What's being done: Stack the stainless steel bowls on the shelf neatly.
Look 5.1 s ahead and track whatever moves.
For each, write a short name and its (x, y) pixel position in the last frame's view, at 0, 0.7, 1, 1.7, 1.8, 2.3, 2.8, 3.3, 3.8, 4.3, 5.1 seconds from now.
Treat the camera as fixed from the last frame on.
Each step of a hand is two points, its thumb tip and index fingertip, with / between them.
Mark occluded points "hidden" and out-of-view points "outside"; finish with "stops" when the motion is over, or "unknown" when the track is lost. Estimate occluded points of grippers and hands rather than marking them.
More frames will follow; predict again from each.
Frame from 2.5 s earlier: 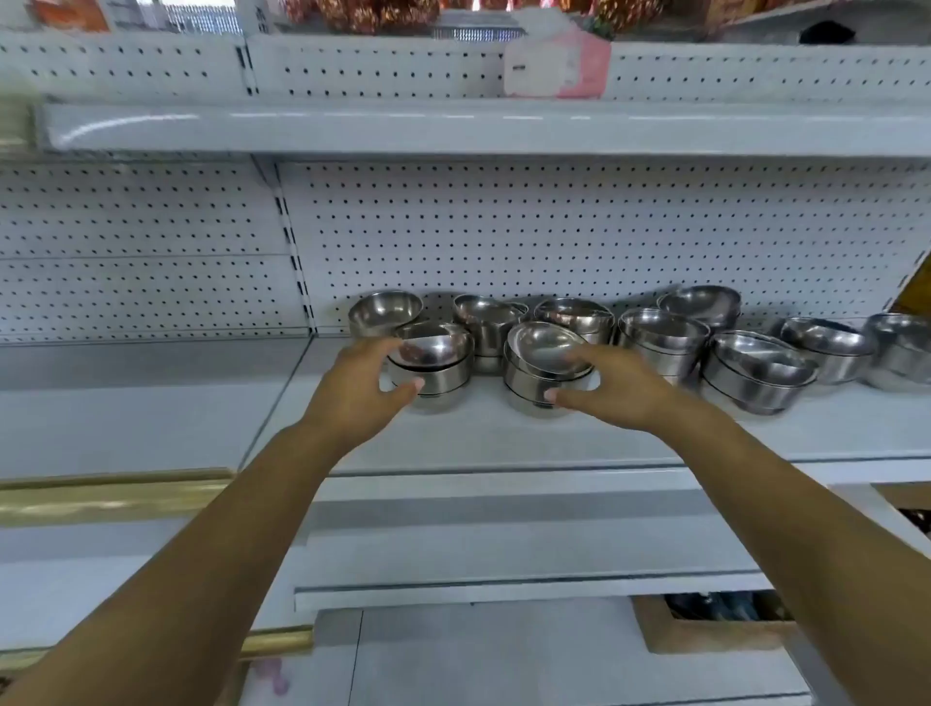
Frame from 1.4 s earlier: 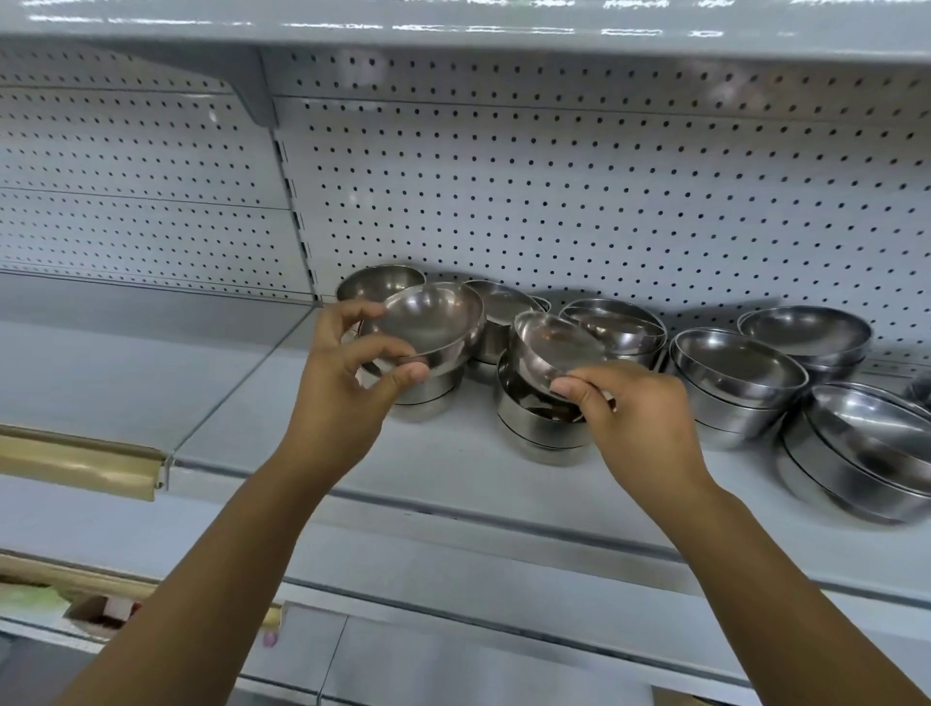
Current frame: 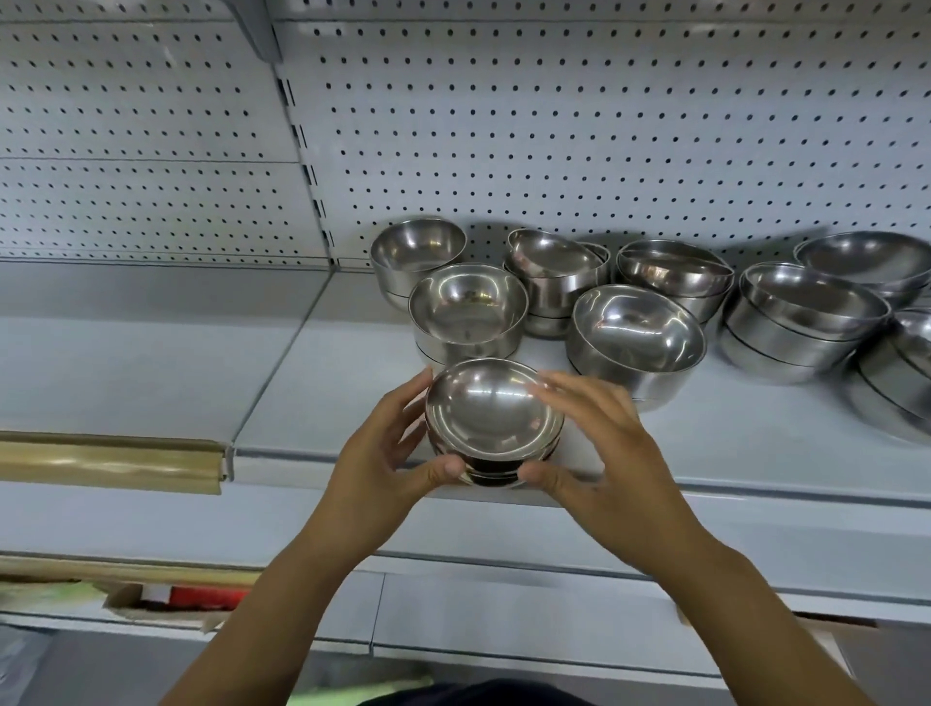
small shallow steel bowl: (493, 441) (366, 422) (349, 409) (351, 381) (350, 380) (353, 379) (352, 392) (345, 430) (356, 436) (587, 499) (832, 462)
small shallow steel bowl: (493, 412) (363, 393) (346, 380) (349, 358) (349, 357) (351, 358) (349, 368) (342, 410) (354, 414) (590, 475) (834, 441)
small shallow steel bowl: (553, 258) (553, 258) (553, 258) (534, 246) (536, 246) (538, 238) (373, 267) (351, 372) (366, 369) (577, 413) (767, 387)
left hand: (466, 469)/(438, 377) (333, 449)/(312, 370) (325, 435)/(296, 367) (378, 417)/(325, 340) (372, 416)/(323, 341) (371, 419)/(318, 340) (364, 436)/(317, 349) (333, 452)/(310, 363) (347, 446)/(319, 364) (578, 520)/(532, 400) (843, 473)/(766, 379)
right hand: (511, 480)/(524, 393) (379, 458)/(412, 365) (372, 443)/(397, 356) (506, 252)/(522, 254) (502, 252)/(521, 255) (522, 250)/(528, 263) (382, 329)/(376, 320) (379, 414)/(364, 393) (397, 440)/(415, 375) (635, 506)/(660, 437) (874, 463)/(876, 403)

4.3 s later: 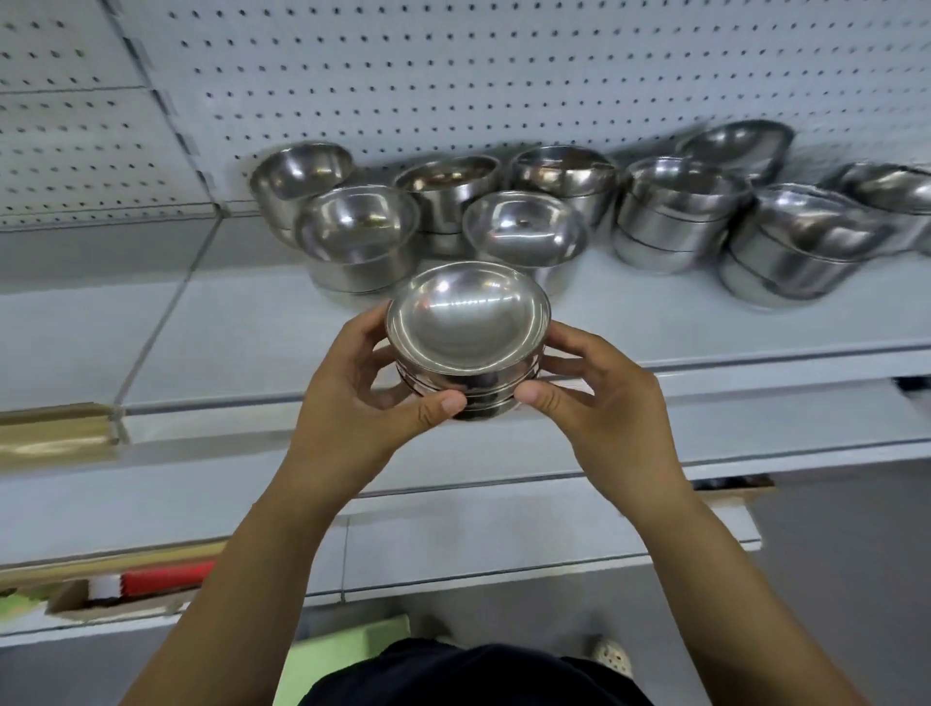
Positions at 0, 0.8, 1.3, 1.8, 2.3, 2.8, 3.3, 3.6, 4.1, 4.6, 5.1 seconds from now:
small shallow steel bowl: (468, 389) (685, 328) (682, 326) (684, 326) (685, 330) (701, 326) (704, 324) (703, 322) (704, 327) (699, 328) (692, 325)
small shallow steel bowl: (468, 365) (683, 310) (680, 306) (681, 307) (682, 312) (699, 309) (702, 309) (701, 307) (701, 313) (697, 313) (692, 310)
small shallow steel bowl: (468, 320) (696, 272) (694, 268) (695, 268) (695, 290) (713, 287) (716, 285) (715, 284) (714, 292) (710, 292) (702, 291)
small shallow steel bowl: (818, 221) (818, 221) (807, 219) (831, 177) (691, 252) (688, 252) (691, 251) (689, 249) (690, 273) stops
small shallow steel bowl: (687, 188) (687, 188) (687, 188) (687, 188) (687, 188) (687, 188) (663, 190) (696, 151) (673, 234) (667, 235) (676, 235)
left hand: (457, 406)/(411, 307) (698, 335)/(635, 263) (717, 336)/(633, 251) (717, 335)/(617, 246) (702, 316)/(614, 259) (717, 302)/(623, 244) (695, 288)/(633, 223) (694, 293)/(631, 220) (709, 314)/(638, 234) (713, 322)/(627, 236) (709, 285)/(632, 182)
right hand: (516, 390)/(535, 323) (726, 324)/(727, 273) (815, 248)/(817, 235) (838, 231)/(829, 231) (743, 293)/(752, 285) (761, 174)/(747, 171) (712, 198)/(705, 201) (756, 163)/(759, 157) (751, 262)/(746, 260) (810, 255)/(801, 195) (708, 361)/(724, 281)

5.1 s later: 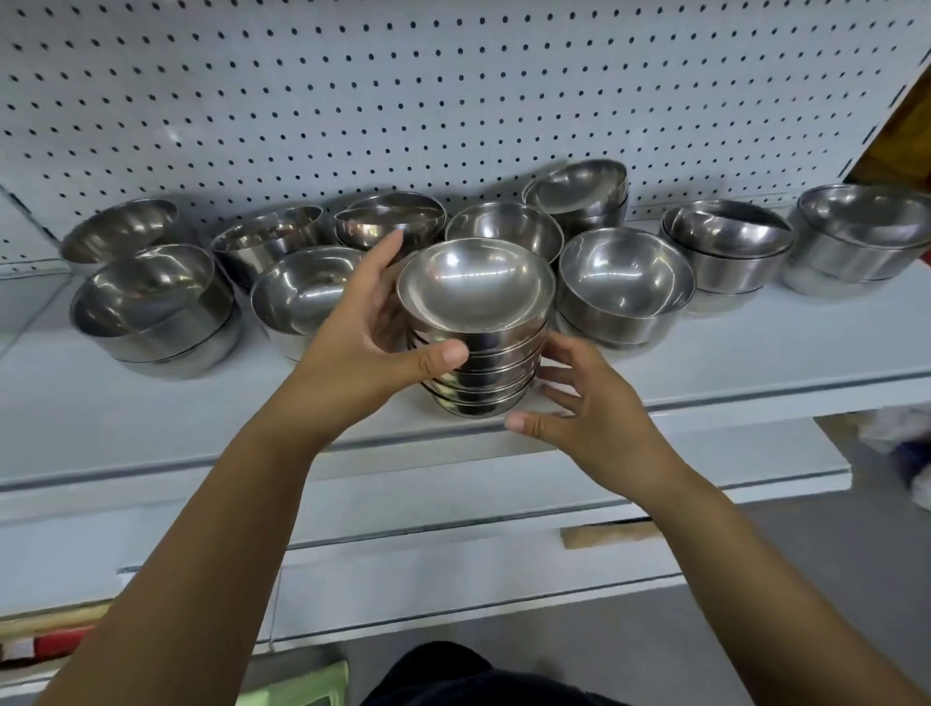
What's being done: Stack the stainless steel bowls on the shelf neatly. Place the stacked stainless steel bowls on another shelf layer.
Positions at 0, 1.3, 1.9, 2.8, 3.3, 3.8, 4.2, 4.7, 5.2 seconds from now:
small shallow steel bowl: (477, 393) outside outside outside outside outside outside outside outside
small shallow steel bowl: (477, 377) outside outside outside outside outside outside outside outside
small shallow steel bowl: (477, 358) outside outside outside outside outside outside outside outside
small shallow steel bowl: (477, 333) outside outside outside outside outside outside outside outside
small shallow steel bowl: (476, 293) outside hidden outside outside outside outside outside outside
left hand: (460, 359)/(412, 242) outside unknown
right hand: (503, 430)/(528, 339) outside outside outside outside outside outside outside outside

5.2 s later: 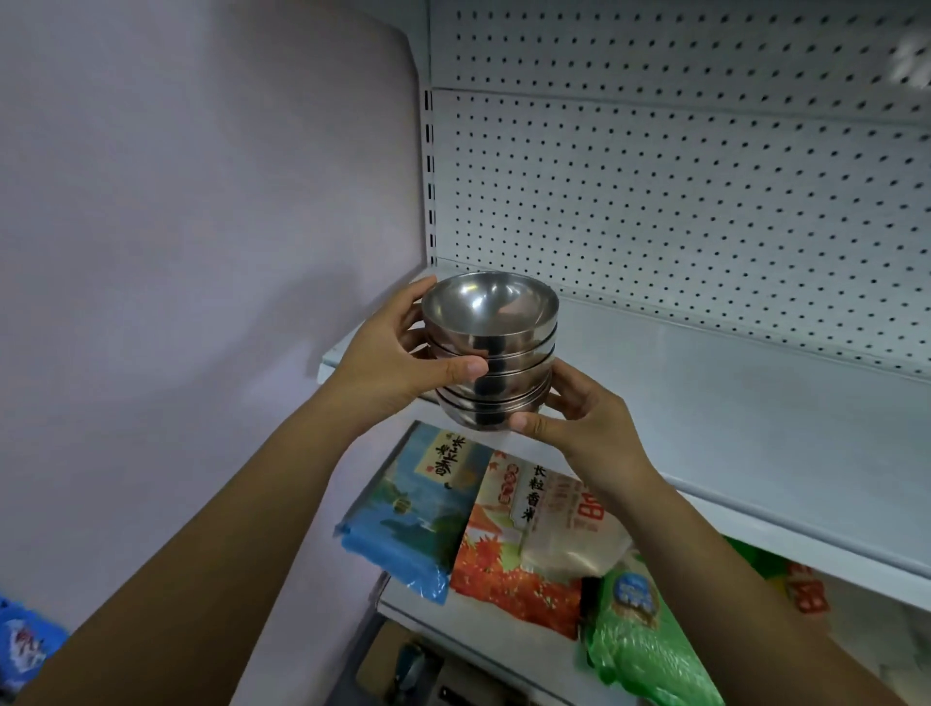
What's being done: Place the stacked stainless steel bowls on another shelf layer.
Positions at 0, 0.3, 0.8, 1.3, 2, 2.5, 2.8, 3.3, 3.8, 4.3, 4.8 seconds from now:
small shallow steel bowl: (492, 409) (471, 370) (462, 356) (456, 339) (446, 312) (440, 295) (443, 284) (444, 271) stops
small shallow steel bowl: (492, 395) (471, 357) (462, 344) (456, 327) (447, 299) (439, 284) (442, 274) (442, 261) stops
small shallow steel bowl: (492, 377) (470, 342) (462, 329) (457, 313) (447, 285) (439, 271) (443, 262) (442, 250) stops
small shallow steel bowl: (492, 354) (469, 324) (462, 313) (458, 296) (448, 269) (438, 257) (442, 248) (441, 237) stops
small shallow steel bowl: (490, 311) (469, 289) (463, 283) (458, 267) (448, 241) (438, 229) (441, 223) (439, 212) (439, 213) stops
left hand: (486, 370)/(450, 280) (458, 336)/(443, 264) (449, 322)/(449, 260) (452, 308)/(440, 246) (446, 277)/(435, 229) (438, 260)/(426, 218) (443, 256)/(429, 213) (442, 242)/(437, 205) (439, 247)/(431, 207) (403, 291)/(381, 254) (271, 583)/(196, 548)
right hand: (509, 419)/(525, 357) (487, 388)/(505, 339) (474, 374)/(493, 335) (471, 348)/(482, 319) (461, 313)/(474, 288) (442, 301)/(475, 277) (444, 293)/(475, 265) (446, 281)/(470, 255) (444, 284)/(475, 257) (469, 313)/(481, 271) (351, 493)/(334, 437)

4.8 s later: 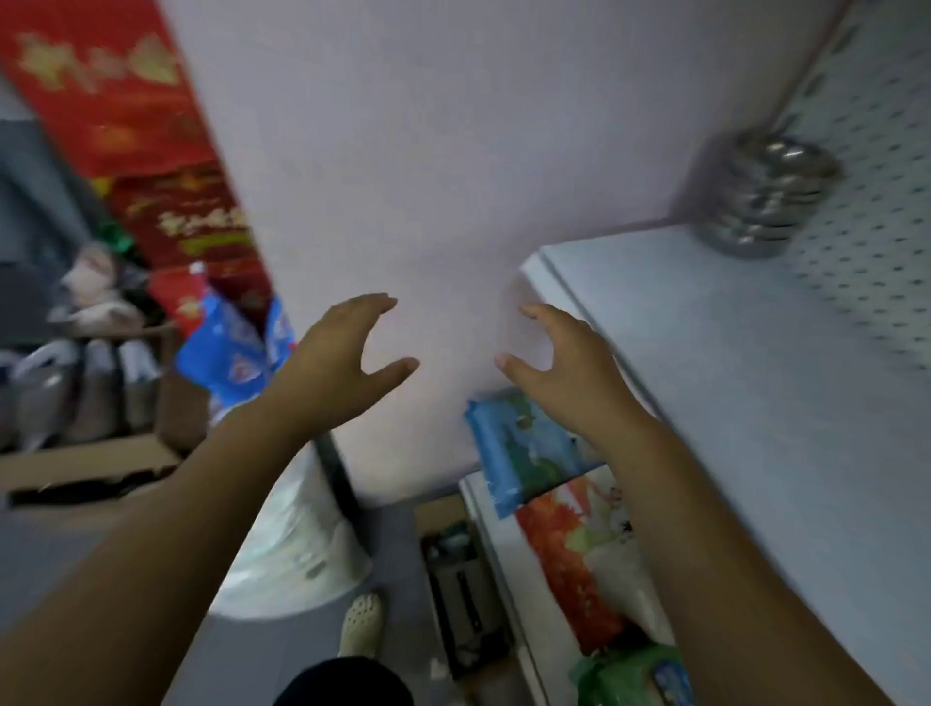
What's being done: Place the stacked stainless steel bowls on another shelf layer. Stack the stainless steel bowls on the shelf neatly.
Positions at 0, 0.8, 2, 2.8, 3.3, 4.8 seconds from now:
left hand: (397, 373)/(373, 312) outside unknown
right hand: (489, 357)/(508, 305) outside unknown

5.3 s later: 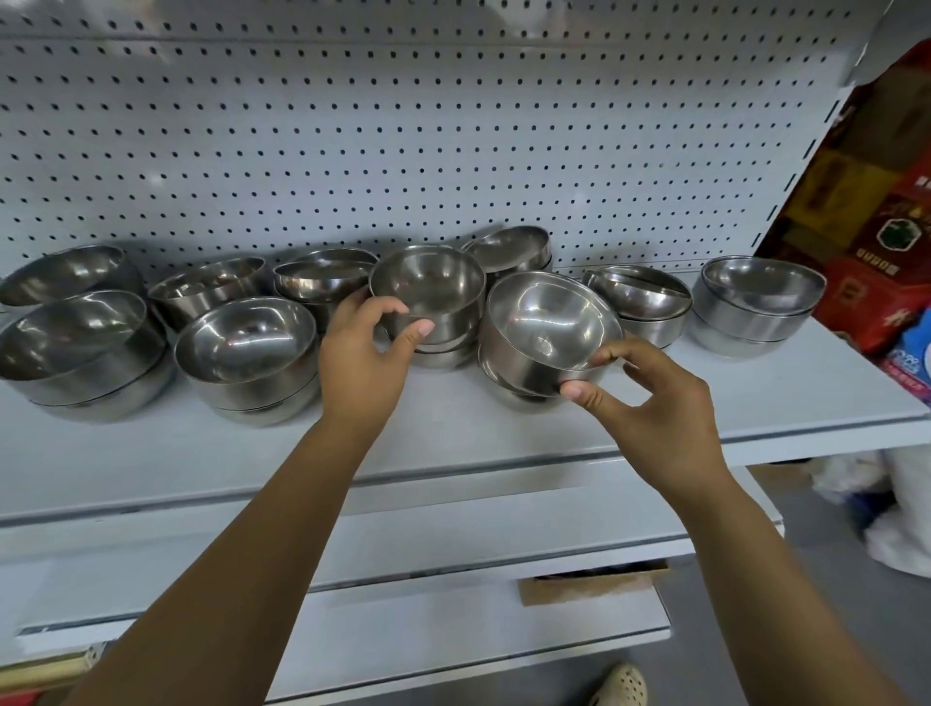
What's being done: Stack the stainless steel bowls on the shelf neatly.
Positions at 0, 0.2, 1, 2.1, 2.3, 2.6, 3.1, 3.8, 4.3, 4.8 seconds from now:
deep straight-sided steel bowl: (550, 332) (553, 331) (498, 338) (399, 362) (398, 361) (389, 360) (389, 360) (389, 381) (373, 393) (378, 405)
deep straight-sided steel bowl: (428, 293) (421, 293) (398, 389) (406, 419) (409, 417) (402, 413) (398, 414) (385, 422) (374, 427) (376, 445)
deep straight-sided steel bowl: (249, 354) (249, 354) (249, 354) (249, 354) (249, 354) (249, 354) (250, 347) (345, 306) (386, 334) (401, 338)
left hand: (423, 324)/(407, 318) (414, 331)/(398, 321) (385, 436)/(339, 382) (354, 419)/(336, 379) (331, 413)/(324, 391) (241, 415)/(203, 405) (264, 382)/(238, 368) (295, 349)/(290, 314) (321, 372)/(328, 301) (329, 391)/(321, 290)
right hand: (571, 386)/(592, 366) (573, 385)/(595, 364) (517, 383)/(536, 362) (419, 418)/(454, 324) (403, 427)/(450, 323) (389, 433)/(435, 314) (386, 427)/(435, 317) (348, 432)/(424, 332) (349, 452)/(430, 344) (349, 469)/(434, 369)

